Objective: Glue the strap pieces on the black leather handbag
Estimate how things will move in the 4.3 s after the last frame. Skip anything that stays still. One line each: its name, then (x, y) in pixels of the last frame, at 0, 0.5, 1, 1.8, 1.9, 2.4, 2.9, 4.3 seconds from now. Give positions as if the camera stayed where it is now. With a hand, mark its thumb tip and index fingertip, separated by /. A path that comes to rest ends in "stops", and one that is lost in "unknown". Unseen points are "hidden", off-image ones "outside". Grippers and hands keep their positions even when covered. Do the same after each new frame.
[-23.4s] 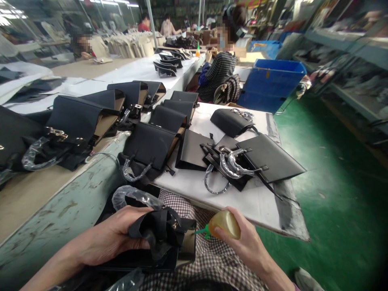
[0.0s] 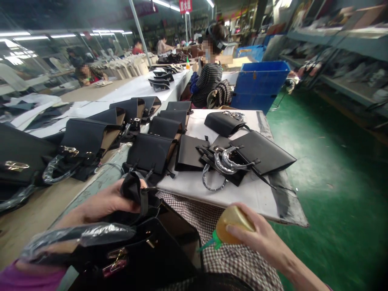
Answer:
black leather handbag with gold clasp: hidden (137, 241) (142, 243) (143, 247) (142, 248) (151, 248) stops
glue squeeze bottle with green nozzle: (232, 226) (225, 216) (212, 207) (214, 215) (215, 219) (224, 224) (220, 229) (220, 230)
right hand: (226, 223)/(226, 215) (217, 217)/(224, 203) (205, 209)/(210, 197) (208, 219)/(212, 204) (208, 222)/(212, 207) (218, 223)/(222, 212) (212, 230)/(216, 216) (214, 222)/(217, 222)

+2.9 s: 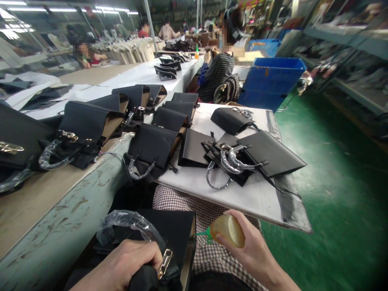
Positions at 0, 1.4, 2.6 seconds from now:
glue squeeze bottle with green nozzle: (226, 231) (226, 232) (232, 260)
left hand: outside/(152, 283) outside/(155, 283) (139, 290)/(145, 281)
right hand: (218, 232)/(222, 217) (221, 224)/(222, 223) (227, 253)/(225, 253)

